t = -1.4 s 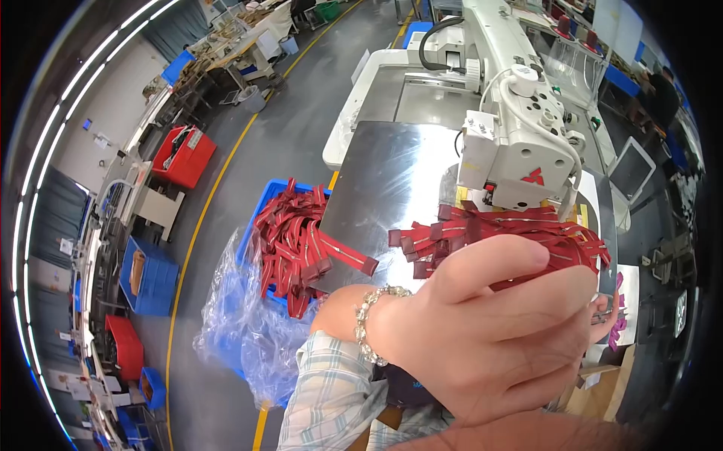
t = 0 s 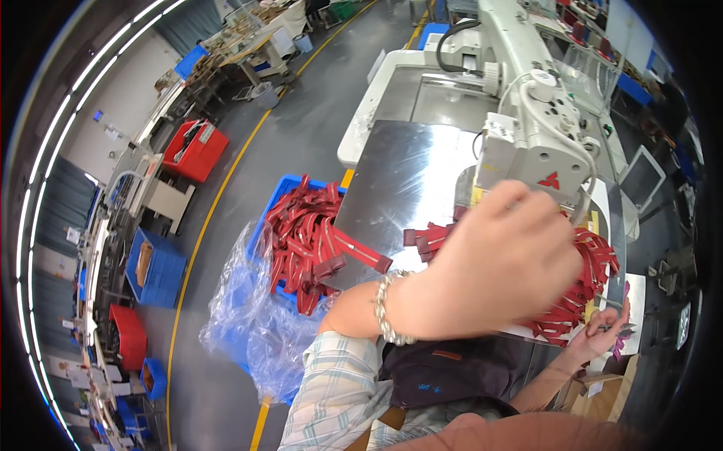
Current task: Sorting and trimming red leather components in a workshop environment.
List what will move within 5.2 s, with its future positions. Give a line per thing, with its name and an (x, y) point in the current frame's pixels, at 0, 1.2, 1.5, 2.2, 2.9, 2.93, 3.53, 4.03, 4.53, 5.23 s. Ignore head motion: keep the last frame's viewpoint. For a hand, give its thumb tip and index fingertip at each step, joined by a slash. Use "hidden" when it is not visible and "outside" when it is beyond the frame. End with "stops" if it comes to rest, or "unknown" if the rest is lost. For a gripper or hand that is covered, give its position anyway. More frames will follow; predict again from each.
dark metal thread snips: (604, 328) (565, 275) (566, 275) hidden hidden hidden hidden hidden hidden hidden
left hand: (547, 272)/(546, 260) (528, 291)/(532, 245) (541, 281)/(540, 234) (540, 277)/(551, 242) (505, 321)/(529, 286) (506, 319)/(529, 286) (511, 311)/(528, 287) (503, 320)/(524, 302) (392, 267)/(397, 254) (364, 271)/(367, 262)
right hand: (625, 317)/(625, 296) (565, 271)/(572, 253) (565, 272)/(573, 254) unknown

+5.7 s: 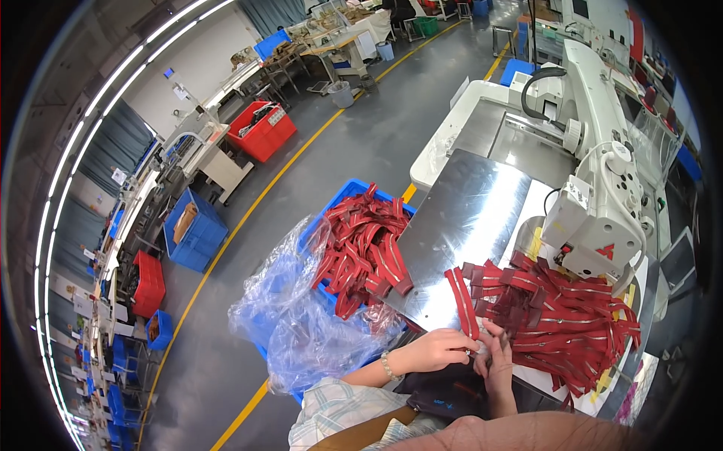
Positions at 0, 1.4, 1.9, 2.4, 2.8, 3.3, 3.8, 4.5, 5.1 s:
dark metal thread snips: hidden (551, 346) (554, 302) (550, 311) (547, 306) (557, 322) (528, 327) (609, 315) (638, 330)
red zipper with leather tab: (464, 304) (499, 313) (500, 276) (502, 290) (499, 290) (503, 294) (459, 296) (518, 253) (571, 278)
left hand: (463, 360)/(464, 358) (415, 287)/(411, 286) (411, 265)/(412, 264) (443, 288)/(445, 286) (434, 303)/(434, 297) (402, 269)/(400, 265) (322, 241)/(327, 237) (371, 184)/(354, 158) (371, 200)/(370, 194)
right hand: (498, 339)/(487, 329) (537, 329)/(541, 315) (542, 285)/(550, 263) (533, 296)/(538, 287) (532, 293)/(536, 286) (542, 304)/(547, 298) (508, 311)/(511, 306) (589, 289)/(592, 282) (624, 300)/(628, 292)

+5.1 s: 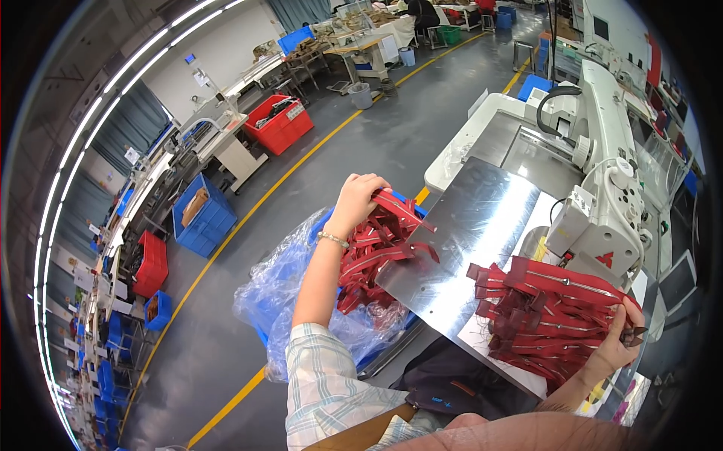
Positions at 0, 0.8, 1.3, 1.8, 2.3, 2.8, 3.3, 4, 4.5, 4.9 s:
dark metal thread snips: (633, 336) (636, 344) (631, 345) (630, 367) (628, 393) (627, 387) (624, 359) (613, 341) (542, 354) (469, 356)
red zipper with leather tab: (571, 283) (583, 305) (578, 311) (583, 329) (587, 352) (587, 350) (585, 330) (569, 327) hidden hidden
red zipper with leather tab: (398, 209) (407, 226) (415, 230) (409, 289) (434, 327) (456, 335) hidden hidden hidden hidden
left hand: (387, 195)/(387, 190) (396, 210)/(393, 198) (393, 206)/(389, 202) (366, 279)/(360, 273) (414, 337)/(413, 332) (462, 327)/(455, 319) (471, 327)/(470, 323) (469, 324)/(465, 328) (464, 319)/(459, 325) (465, 319)/(458, 325)
right hand: (620, 307)/(624, 299) (628, 322)/(632, 317) (623, 327)/(627, 321) (624, 344)/(628, 338) (623, 368)/(630, 364) (621, 363)/(628, 358) (618, 337)/(623, 333) (606, 328)/(608, 325) (560, 356)/(542, 350) (474, 349)/(459, 348)

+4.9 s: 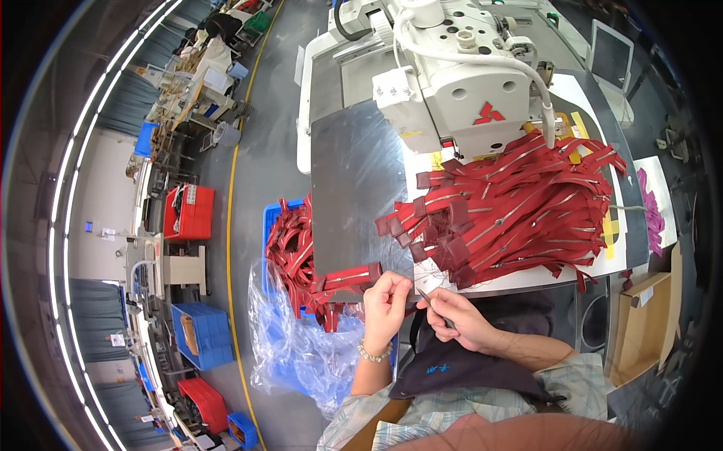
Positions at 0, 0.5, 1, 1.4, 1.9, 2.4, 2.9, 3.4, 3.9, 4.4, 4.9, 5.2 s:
dark metal thread snips: (436, 309) (432, 312) (439, 305) (450, 308) (419, 315) (453, 304) (465, 310) (457, 310) (436, 317) (417, 323) (476, 277) (515, 241)
red zipper with leather tab: hidden (412, 297) (406, 308) (401, 317) (399, 310) (428, 310) (435, 315) (429, 319) (410, 322) (429, 281) (449, 233) hidden
left hand: (406, 280)/(405, 288) (407, 280)/(403, 293) (389, 279)/(391, 290) (377, 308)/(381, 317) (359, 314)/(368, 318) (383, 292)/(388, 301) (409, 288)/(410, 298) (378, 314)/(375, 312) (369, 279)/(369, 279) (371, 275)/(381, 261) (412, 283)/(401, 256) (416, 286)/(402, 269)
right hand: (435, 299)/(421, 308) (426, 292)/(414, 301) (436, 296)/(426, 305) (435, 321)/(431, 309) (399, 330)/(395, 302) (433, 319)/(435, 313) (445, 319)/(446, 314) (440, 320)/(438, 314) (423, 332)/(420, 323) (413, 333)/(414, 324) (469, 282)/(467, 264) (521, 246)/(514, 216)

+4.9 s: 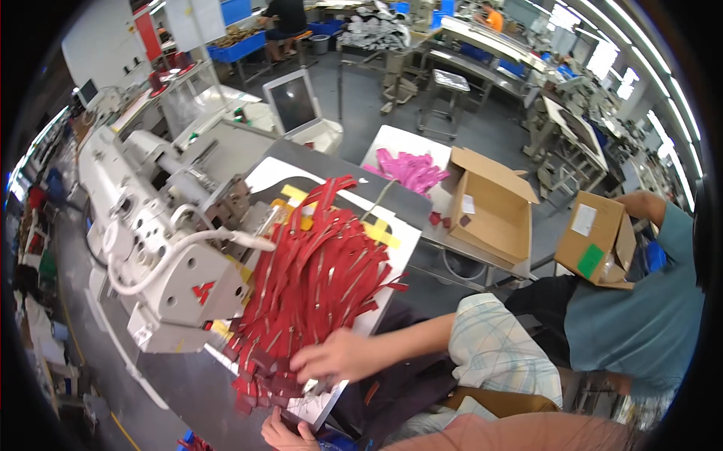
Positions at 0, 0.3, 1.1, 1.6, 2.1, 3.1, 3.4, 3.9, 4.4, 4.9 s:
dark metal thread snips: (334, 370) (328, 323) (323, 356) (288, 329) (280, 331) hidden hidden (301, 412) (330, 432) (335, 387)
red zipper with leather tab: outside outside outside outside (315, 441) (314, 440) (315, 438) (314, 438) (326, 442) (323, 402)
left hand: (310, 411)/(284, 402) (311, 413)/(293, 411) (315, 414)/(298, 411) (287, 427)/(291, 426) (295, 433)/(300, 431) (290, 437)/(298, 435) (290, 436)/(298, 434) (288, 436)/(297, 435) (269, 443)/(282, 443) (302, 437)/(282, 441)
right hand: (332, 378)/(315, 372) (338, 320)/(307, 312) (326, 348)/(314, 348) (288, 339)/(283, 330) (281, 342)/(279, 329) (304, 416)/(304, 426) (299, 414)/(303, 425) (300, 435)/(295, 425) outside/(319, 446) (332, 408)/(332, 404)

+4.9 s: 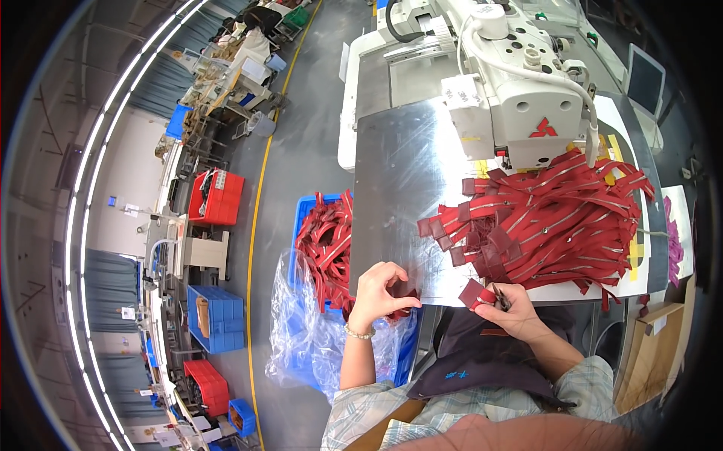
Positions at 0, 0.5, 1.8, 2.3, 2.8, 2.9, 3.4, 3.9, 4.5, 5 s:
dark metal thread snips: (499, 298) (506, 316) (499, 340) (556, 288) (572, 255) (572, 257) (573, 263) hidden hidden hidden
red zipper with leather tab: (477, 297) (477, 314) (469, 337) (519, 292) (542, 269) (542, 268) (544, 280) (567, 285) (587, 201) hidden
red zipper with leather tab: hidden (397, 308) (365, 328) (406, 303) (447, 301) (447, 301) (458, 292) (426, 277) (420, 262) (427, 273)
left hand: (419, 296)/(403, 281) (372, 273)/(378, 279) (248, 218)/(270, 219) (309, 193)/(305, 208) (373, 202)/(368, 206) (375, 207)/(370, 201) (473, 294)/(477, 265) (437, 274)/(442, 276) (421, 253)/(431, 260) (420, 266)/(427, 274)
right hand: (478, 308)/(478, 305) (481, 328)/(487, 323) (478, 353)/(480, 348) (528, 306)/(518, 301) (552, 274)/(535, 265) (552, 275)/(535, 267) (554, 289)/(550, 287) (594, 297)/(588, 276) (617, 203)/(618, 188) (497, 285)/(482, 301)

